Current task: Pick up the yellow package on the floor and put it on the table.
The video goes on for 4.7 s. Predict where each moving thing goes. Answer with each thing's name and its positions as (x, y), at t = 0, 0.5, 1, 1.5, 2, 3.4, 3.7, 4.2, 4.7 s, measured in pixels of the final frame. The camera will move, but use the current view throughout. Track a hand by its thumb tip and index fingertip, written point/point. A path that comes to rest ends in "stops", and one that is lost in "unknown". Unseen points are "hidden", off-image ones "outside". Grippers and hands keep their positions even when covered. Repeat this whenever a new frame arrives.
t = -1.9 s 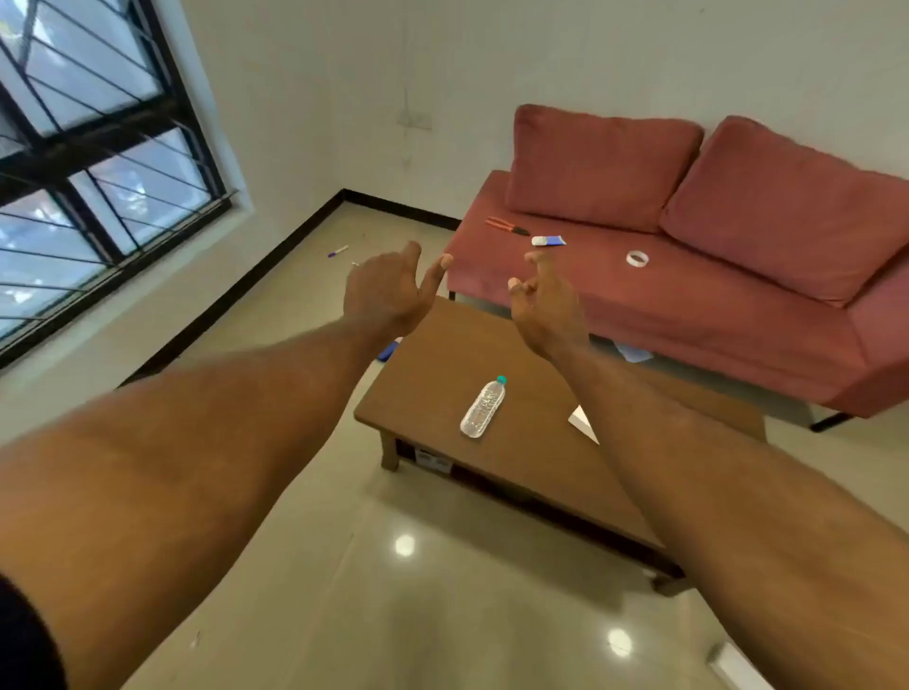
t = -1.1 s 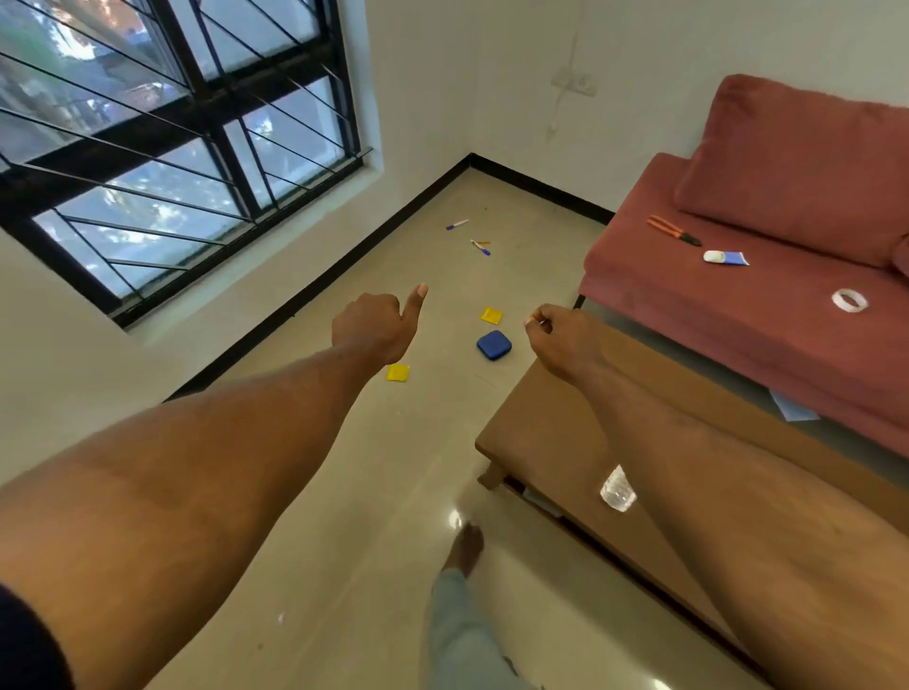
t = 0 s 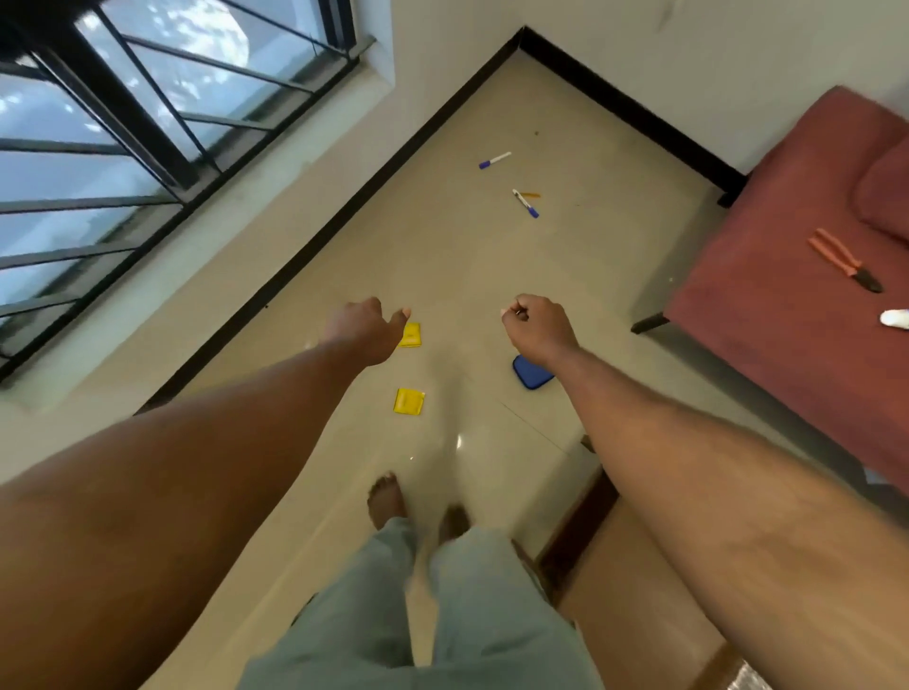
yellow packet: (409, 403) (409, 403) (409, 403) (409, 403) (409, 403) (415, 401) (431, 376) (470, 353) hidden
yellow packet: (411, 334) (411, 334) (411, 334) (411, 334) (411, 334) (462, 348) (469, 349) (480, 342) (482, 336)
left hand: (403, 307)/(375, 323) (412, 349)/(394, 360) (411, 387)/(400, 384) (411, 406)/(405, 380) (402, 401)/(409, 383) (411, 402)/(402, 396) (431, 380)/(430, 377) (475, 342)/(479, 340) (481, 332)/(479, 331)
right hand: (505, 314)/(511, 328) (479, 326)/(480, 335) (457, 345)/(456, 351) (437, 336)/(435, 340) (425, 333)/(427, 325) (456, 354)/(464, 349) (470, 348)/(470, 350) (481, 348)/(483, 344) (534, 324)/(544, 311)

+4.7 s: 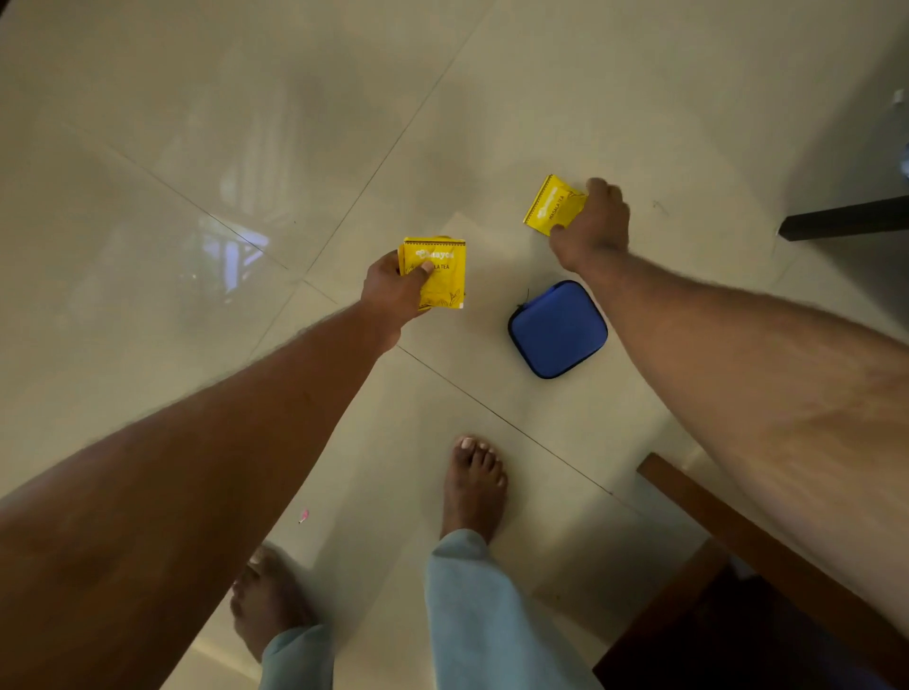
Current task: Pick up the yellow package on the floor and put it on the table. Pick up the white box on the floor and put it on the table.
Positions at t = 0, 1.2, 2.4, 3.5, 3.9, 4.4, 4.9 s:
yellow packet: (555, 208) outside hidden outside outside outside outside

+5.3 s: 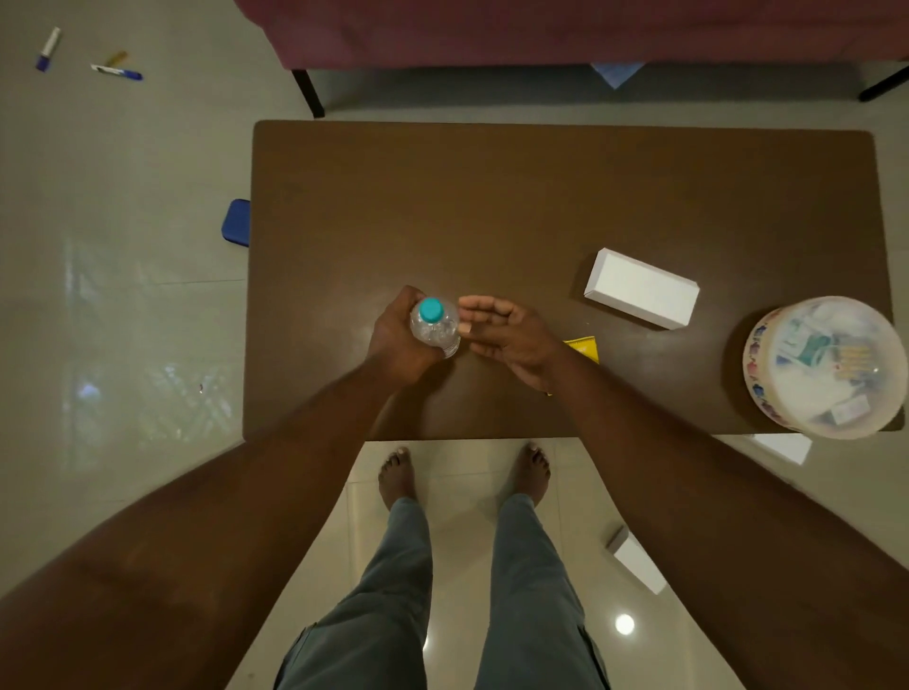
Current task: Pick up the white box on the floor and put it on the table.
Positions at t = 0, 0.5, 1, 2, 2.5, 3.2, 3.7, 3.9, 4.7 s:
clear water bottle with teal cap: (435, 324) (443, 342) stops
white box: (641, 287) (641, 287) (641, 287) (698, 356) (740, 394) stops
white box: (638, 561) (638, 561) (638, 561) (638, 561) (638, 561) (638, 561) (638, 561) (638, 561) (673, 553)
left hand: (453, 354)/(431, 318) (451, 374)/(426, 337) (557, 377)/(548, 382) (685, 329)/(688, 321) (711, 363)/(703, 366) (721, 606)/(704, 599) (666, 584)/(666, 569) (659, 565)/(661, 541) (679, 587)/(682, 543)
right hand: (462, 334)/(461, 310) (480, 341)/(482, 326) (644, 316)/(658, 300) (676, 391)/(729, 374) (795, 438)/(802, 442) outside (691, 632)/(686, 636) (671, 609)/(664, 608) (707, 613)/(699, 612)

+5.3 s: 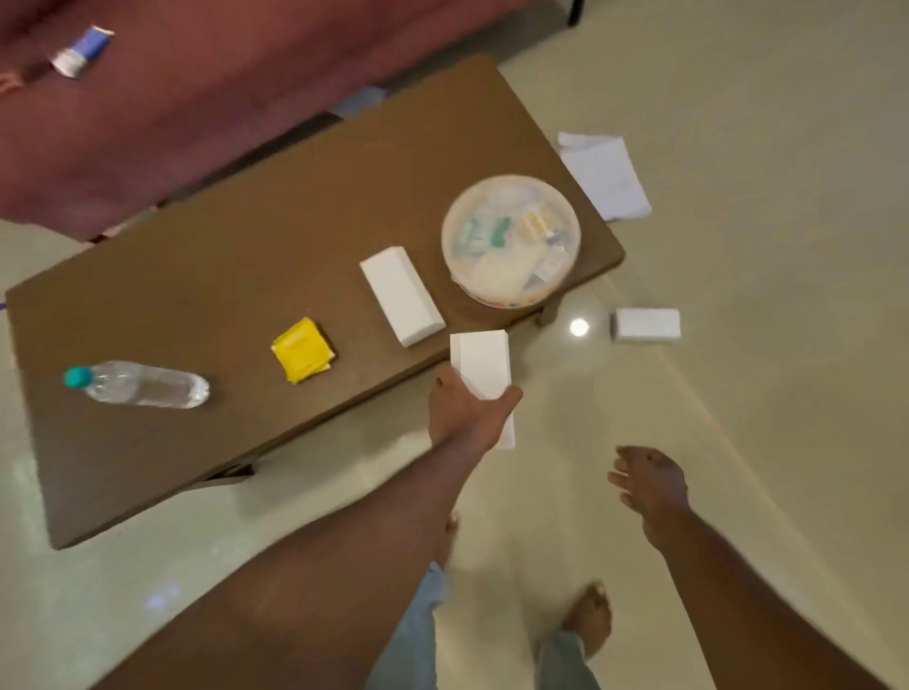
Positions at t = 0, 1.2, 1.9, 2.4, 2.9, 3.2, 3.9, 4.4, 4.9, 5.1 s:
white box: (483, 377) (405, 277) (398, 306) (398, 306) (398, 306) (398, 306) (398, 306) (398, 306) hidden hidden
white box: (646, 324) (646, 324) (646, 324) (646, 324) (646, 324) (660, 329) (709, 266) (600, 148) (394, 271) (395, 288)
left hand: (517, 389)/(461, 377) (429, 267)/(372, 291) (542, 373)/(539, 387) (707, 291)/(698, 292) (655, 330)/(655, 305) (646, 345)/(652, 313) (729, 284)/(694, 242) (683, 132)/(582, 123) (433, 249)/(362, 265) (425, 265)/(361, 281)
right hand: (625, 456)/(618, 451) (559, 396)/(558, 403) (701, 343)/(695, 352) (771, 333)/(763, 339) (724, 352)/(719, 359) (727, 366)/(723, 371) (812, 324)/(806, 333) (842, 174)/(835, 184) (626, 213)/(625, 218) (587, 214)/(586, 221)

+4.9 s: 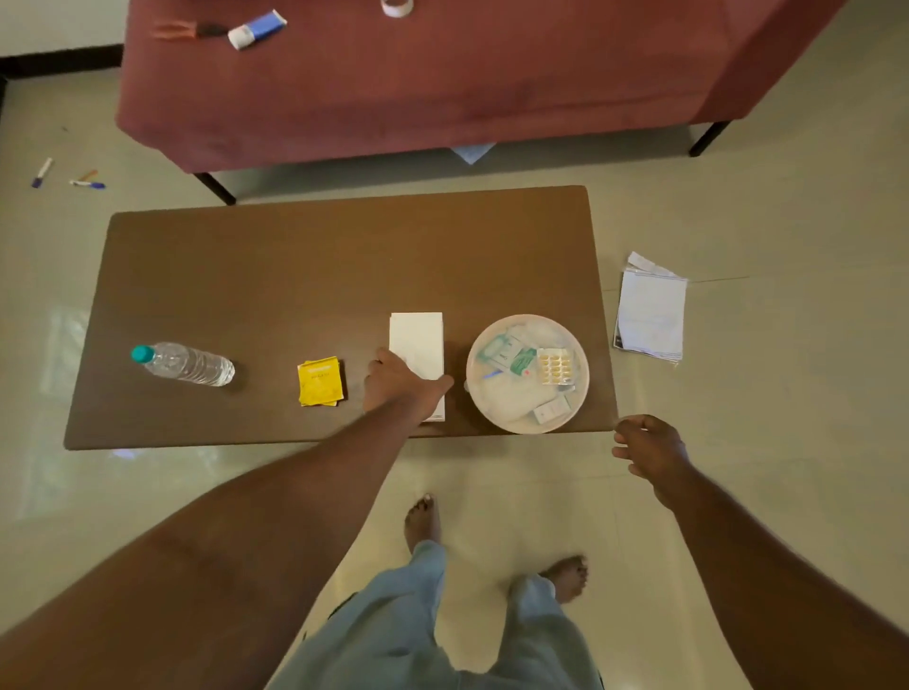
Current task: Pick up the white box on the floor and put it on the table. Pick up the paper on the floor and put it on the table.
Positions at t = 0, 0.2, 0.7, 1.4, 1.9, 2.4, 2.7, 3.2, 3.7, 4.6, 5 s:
stack of white papers: (652, 310) (652, 310) (652, 310) (652, 310) (652, 310) (652, 310) (652, 310) (655, 308) (651, 309) (761, 235) (779, 199)
left hand: (448, 379)/(389, 361) (439, 381)/(384, 366) (447, 389)/(393, 373) (502, 364)/(448, 351) (696, 322)/(670, 315) (711, 280)/(693, 288) (680, 296)/(667, 302) (639, 318)/(616, 309) (640, 314)/(621, 313) (738, 227)/(722, 230) (737, 211)/(715, 207)
right hand: (616, 421)/(614, 424) (585, 405)/(583, 408) (583, 415)/(579, 417) (714, 452)/(711, 453) (848, 410)/(843, 416) (814, 303)/(811, 308) (739, 306)/(736, 310) (691, 323)/(684, 321) (676, 317)/(680, 320) (801, 238)/(796, 234) (867, 177)/(839, 199)

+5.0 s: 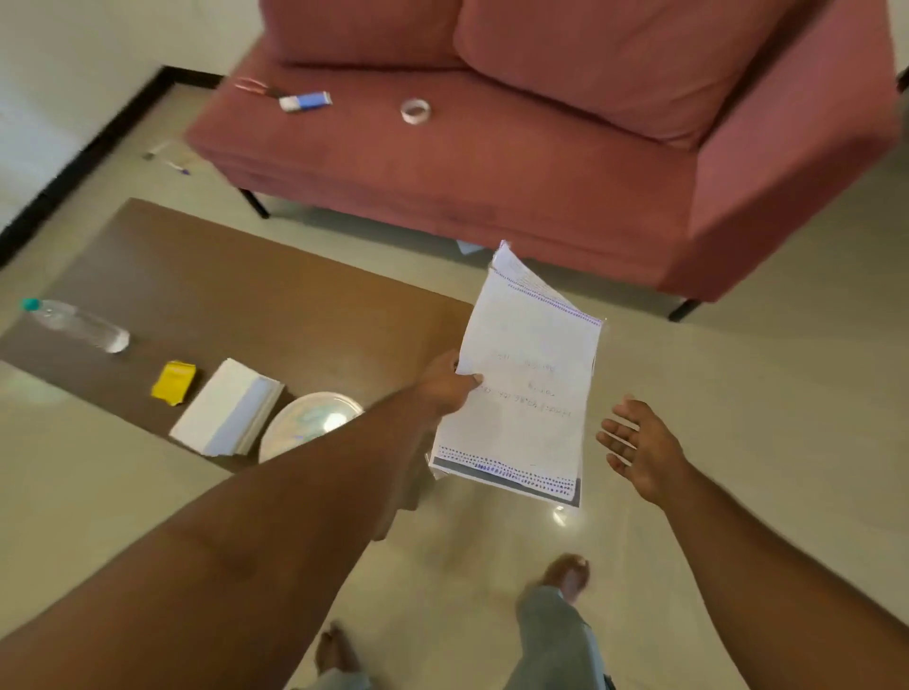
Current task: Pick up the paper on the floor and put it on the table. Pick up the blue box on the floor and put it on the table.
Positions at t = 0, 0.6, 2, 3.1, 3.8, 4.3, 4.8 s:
stack of white papers: (520, 384) (180, 417) (234, 302) (234, 294) (230, 300) stops
left hand: (471, 380)/(468, 368) (115, 428)/(126, 407) (203, 295)/(210, 293) (202, 293)/(198, 293) outside outside outside
right hand: (615, 398)/(602, 409) (303, 420)/(304, 432) (255, 300)/(263, 309) (247, 302)/(256, 312) (116, 272)/(130, 283) outside outside

